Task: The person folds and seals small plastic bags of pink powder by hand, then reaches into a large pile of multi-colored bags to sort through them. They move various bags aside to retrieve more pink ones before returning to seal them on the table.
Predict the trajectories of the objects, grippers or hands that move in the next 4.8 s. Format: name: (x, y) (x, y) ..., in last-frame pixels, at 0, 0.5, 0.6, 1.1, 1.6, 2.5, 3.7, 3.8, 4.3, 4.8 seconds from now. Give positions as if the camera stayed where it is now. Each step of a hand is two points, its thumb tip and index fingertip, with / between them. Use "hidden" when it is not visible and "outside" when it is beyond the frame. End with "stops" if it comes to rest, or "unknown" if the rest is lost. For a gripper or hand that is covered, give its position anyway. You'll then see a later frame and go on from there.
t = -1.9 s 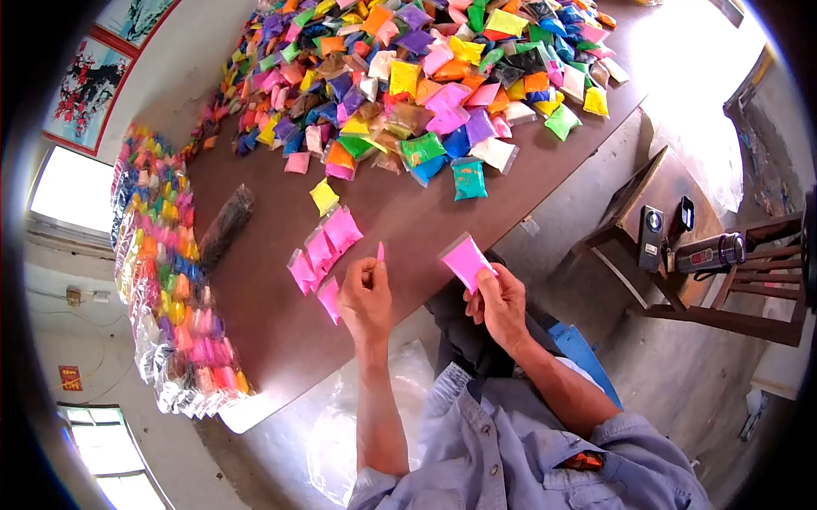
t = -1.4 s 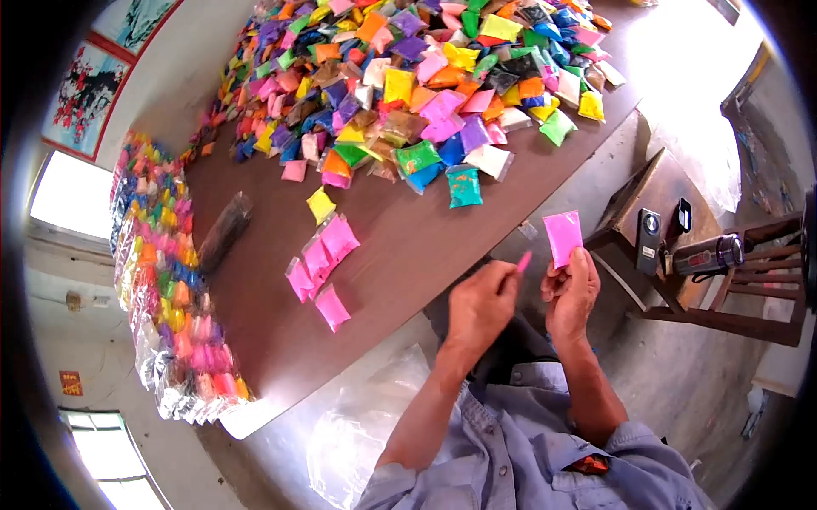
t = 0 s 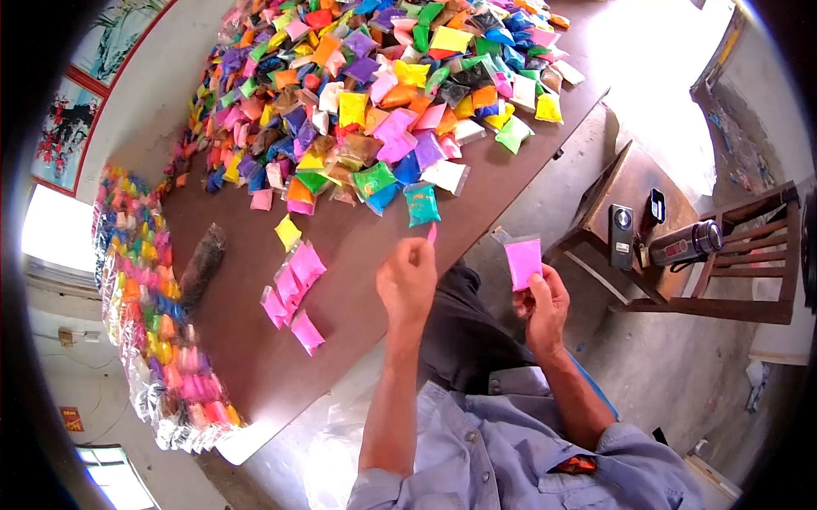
pink powder bag: (523, 261) (499, 269) (477, 272) (360, 309) (323, 313) stops
thin pink plastic tool: (431, 236) (381, 267) (320, 291) (250, 345) (245, 345) (241, 345) (253, 350) stops
left hand: (427, 243)/(424, 248) (375, 281)/(373, 281) (316, 306)/(315, 305) (254, 351)/(255, 351) (254, 352)/(256, 353) (253, 353)/(253, 353) (251, 357)/(252, 357) (251, 358)/(250, 358) (245, 367)/(238, 363) (238, 225)/(235, 217)
right hand: (535, 275)/(526, 267) (507, 284)/(498, 275) (490, 285)/(481, 278) (370, 319)/(367, 293) (325, 322)/(322, 308) (332, 284)/(329, 273) (277, 220)/(273, 212) stops

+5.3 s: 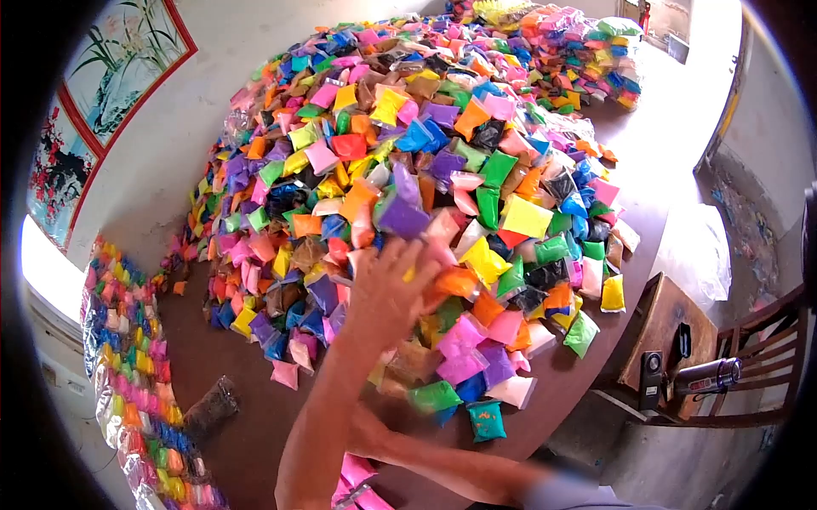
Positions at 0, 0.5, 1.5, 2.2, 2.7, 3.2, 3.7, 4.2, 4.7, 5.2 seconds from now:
pink powder bag: hidden hidden hidden hidden hidden (433, 239) (333, 422) outside outside (437, 502)
purple powder bag: (403, 218) (326, 252) stops
yellow powder bag: (408, 273) (324, 246) (360, 320) stops
green powder bag: hidden (382, 184) (382, 184) (318, 205) (409, 283) stops
left hand: (428, 292)/(434, 262) (331, 251)/(327, 218) (445, 297)/(455, 255) (351, 262)/(345, 223) (454, 234)/(451, 217) (429, 256)/(418, 243) (328, 446)/(303, 428) outside outside (425, 502)/(428, 497)
right hand: (313, 435)/(306, 407) (317, 421)/(318, 415) (334, 418)/(325, 414) (319, 428)/(314, 410) (315, 412)/(326, 423) (315, 417)/(326, 425) (353, 429)/(340, 421) (438, 507)/outside outside (440, 491)/(441, 483)

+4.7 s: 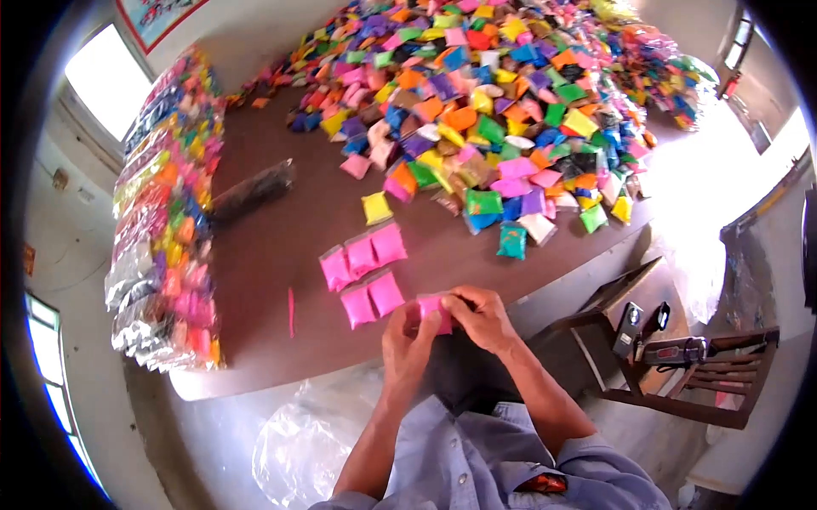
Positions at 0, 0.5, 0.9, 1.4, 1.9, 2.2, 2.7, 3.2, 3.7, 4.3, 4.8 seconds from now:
pink powder bag: (434, 312) (454, 293) (458, 299) (458, 303) (455, 291) (458, 282) (458, 281) (455, 278) (453, 282) stops
left hand: (430, 309)/(428, 310) (447, 283)/(445, 289) (445, 286)/(443, 290) (449, 286)/(447, 289) (454, 290)/(444, 302) (463, 290)/(452, 305) (459, 292)/(452, 299) (453, 291)/(448, 296) (456, 292)/(449, 295) (452, 290)/(446, 299) (452, 295)/(443, 293)
right hand: (446, 299)/(441, 301) (463, 278)/(464, 276) (465, 281)/(466, 280) (464, 282)/(465, 281) (468, 277)/(469, 280) (469, 274)/(472, 279) (466, 274)/(469, 274) (466, 273)/(470, 274) (468, 278)/(469, 277) stops

